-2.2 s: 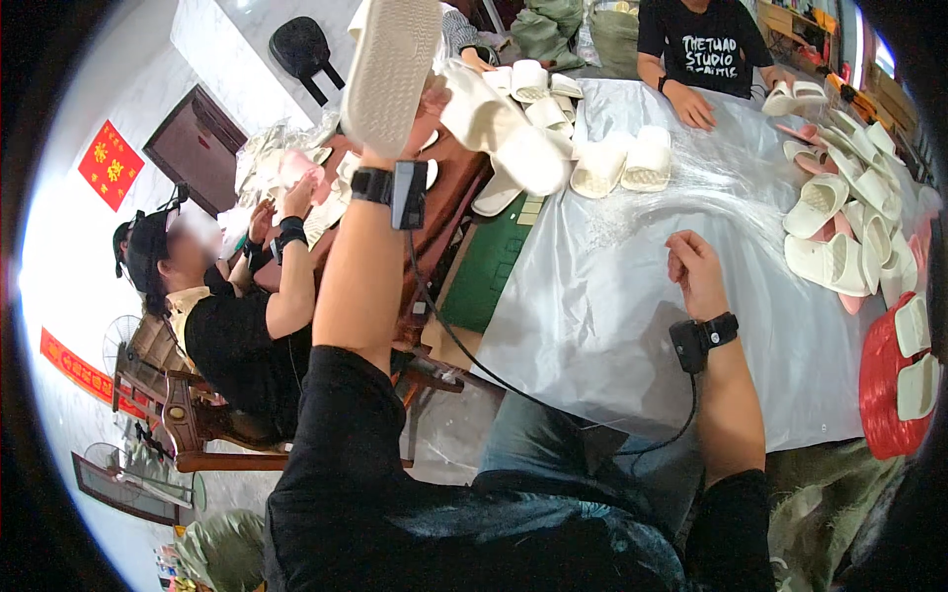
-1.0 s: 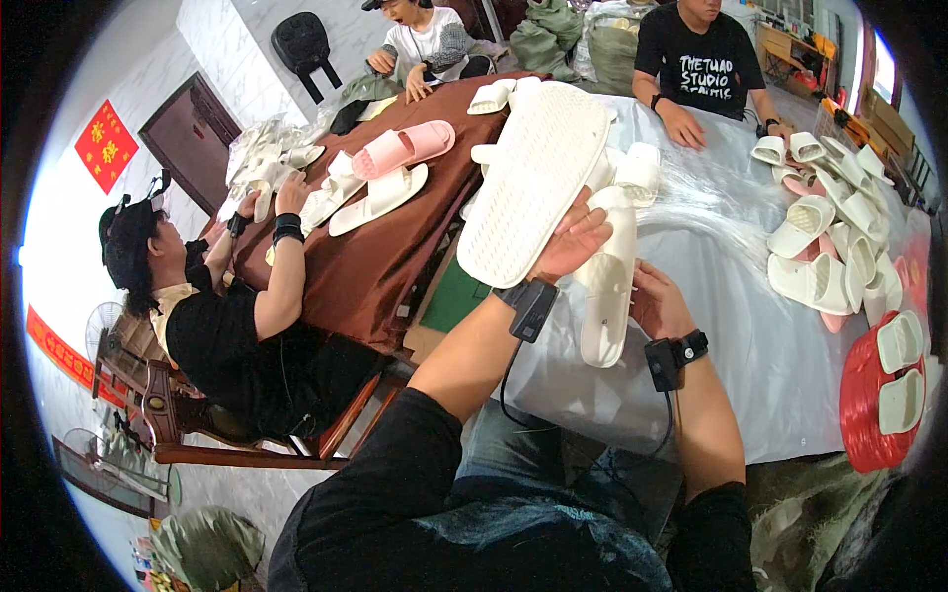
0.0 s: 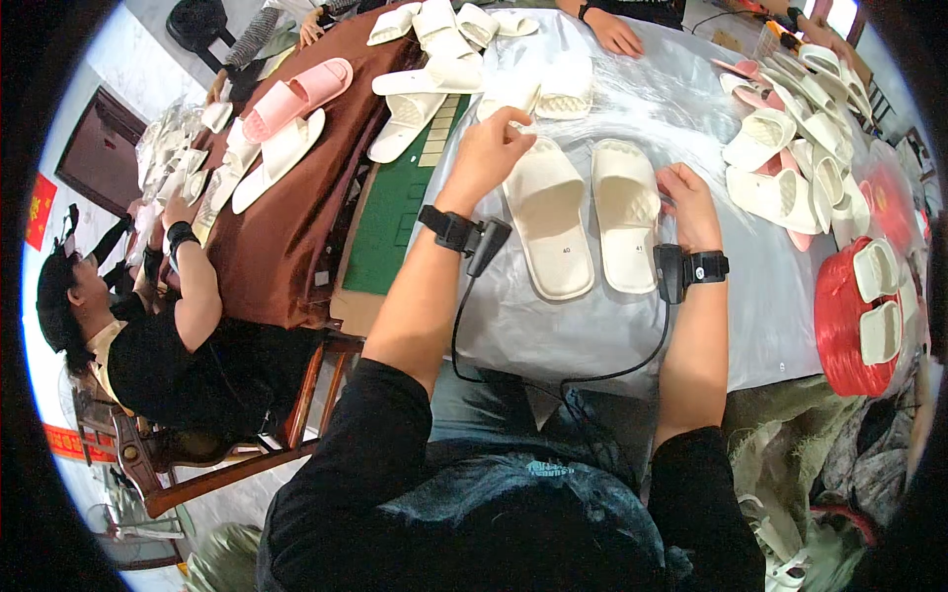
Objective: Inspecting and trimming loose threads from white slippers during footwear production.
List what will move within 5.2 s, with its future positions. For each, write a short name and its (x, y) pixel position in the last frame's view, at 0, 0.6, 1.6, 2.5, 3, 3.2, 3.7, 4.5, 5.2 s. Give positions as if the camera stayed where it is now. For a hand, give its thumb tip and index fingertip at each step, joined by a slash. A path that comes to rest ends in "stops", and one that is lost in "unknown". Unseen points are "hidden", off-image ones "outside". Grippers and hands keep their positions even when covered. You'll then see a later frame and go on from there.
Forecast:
white slipper, size 40: (550, 218) (510, 203) (509, 186) (506, 193) (518, 196) (520, 201) (531, 231) (539, 239) (535, 243)
white slipper, size 41: (627, 215) (627, 222) (616, 192) (615, 200) (616, 202) (617, 205) (612, 210) (596, 210) (596, 210)
left hand: (533, 142)/(524, 127) (554, 206)/(538, 127) (522, 149)/(532, 136) (533, 152)/(532, 134) (539, 158)/(535, 136) (537, 158)/(538, 139) (528, 153)/(537, 167) (518, 164)/(523, 161) (507, 158)/(511, 149)
right hand: (662, 171)/(661, 180) (661, 176)/(657, 180) (665, 159)/(658, 164) (665, 162)/(659, 167) (669, 165)/(660, 172) (675, 170)/(665, 179) (669, 170)/(663, 179) (656, 173)/(656, 183) (621, 265)/(609, 261)

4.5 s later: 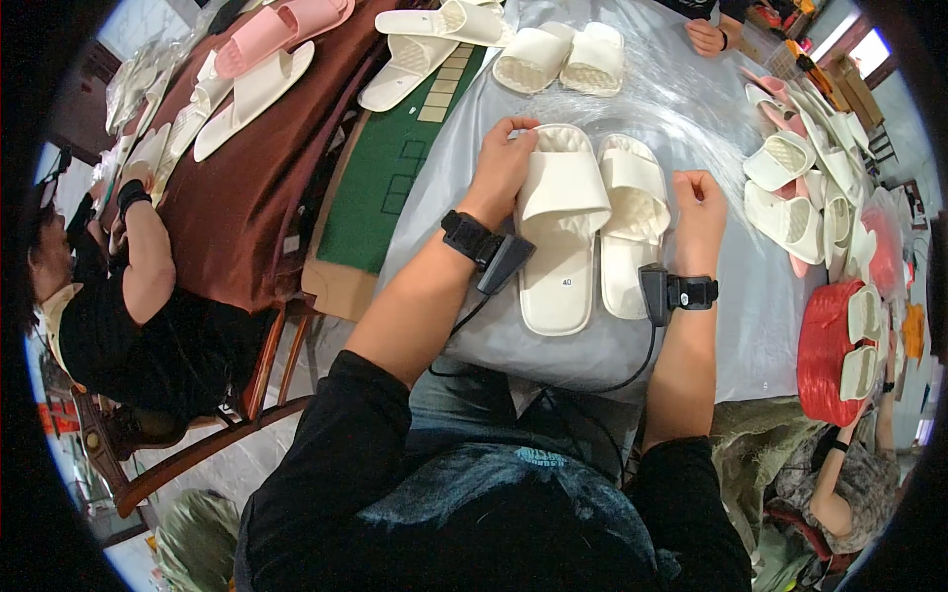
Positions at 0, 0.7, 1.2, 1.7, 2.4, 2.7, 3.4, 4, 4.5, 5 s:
white slipper, size 40: (558, 228) (554, 232) (550, 232) (548, 233) (547, 241) (546, 237) (559, 223) (556, 228) (560, 229) (570, 244)
left hand: (534, 135)/(539, 131) (524, 126)/(530, 117) (535, 141)/(541, 136) (547, 146)/(548, 140) (552, 149)/(554, 142) (557, 157)/(557, 151) (554, 164)/(553, 156) (534, 135)/(534, 135) (555, 154)/(550, 155) (551, 135)/(551, 138)
right hand: (683, 174)/(680, 184) (646, 272)/(635, 267) (562, 247)/(555, 231) (545, 269)/(549, 222) (580, 231)/(568, 220) (567, 206)/(557, 187) (560, 190)/(551, 182) (578, 175)/(554, 163) (574, 191)/(558, 173) (593, 304)/(580, 278)

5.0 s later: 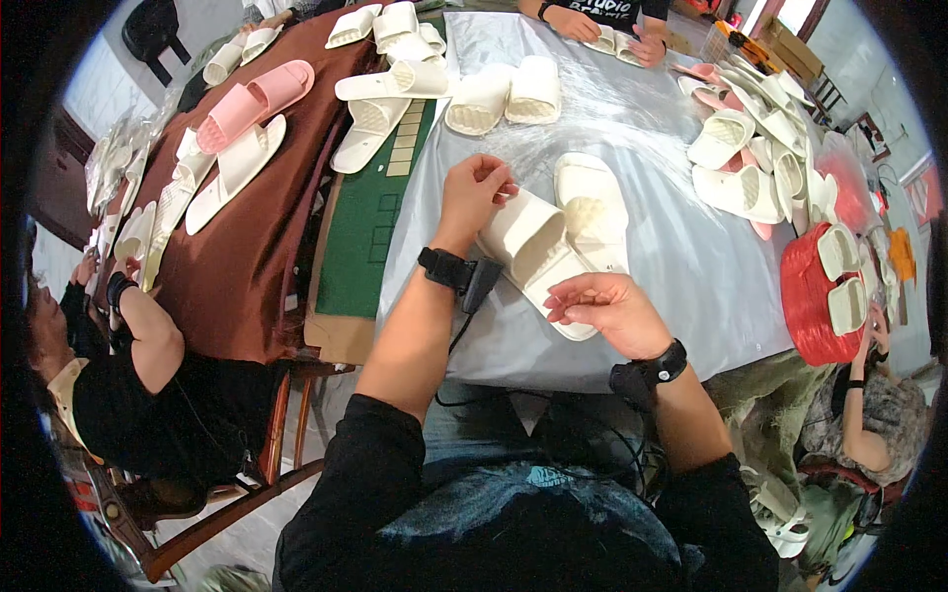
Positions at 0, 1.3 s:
left hand: (506, 169)/(507, 172) (535, 176)/(532, 172)
right hand: (571, 308)/(555, 287) (614, 283)/(614, 309)

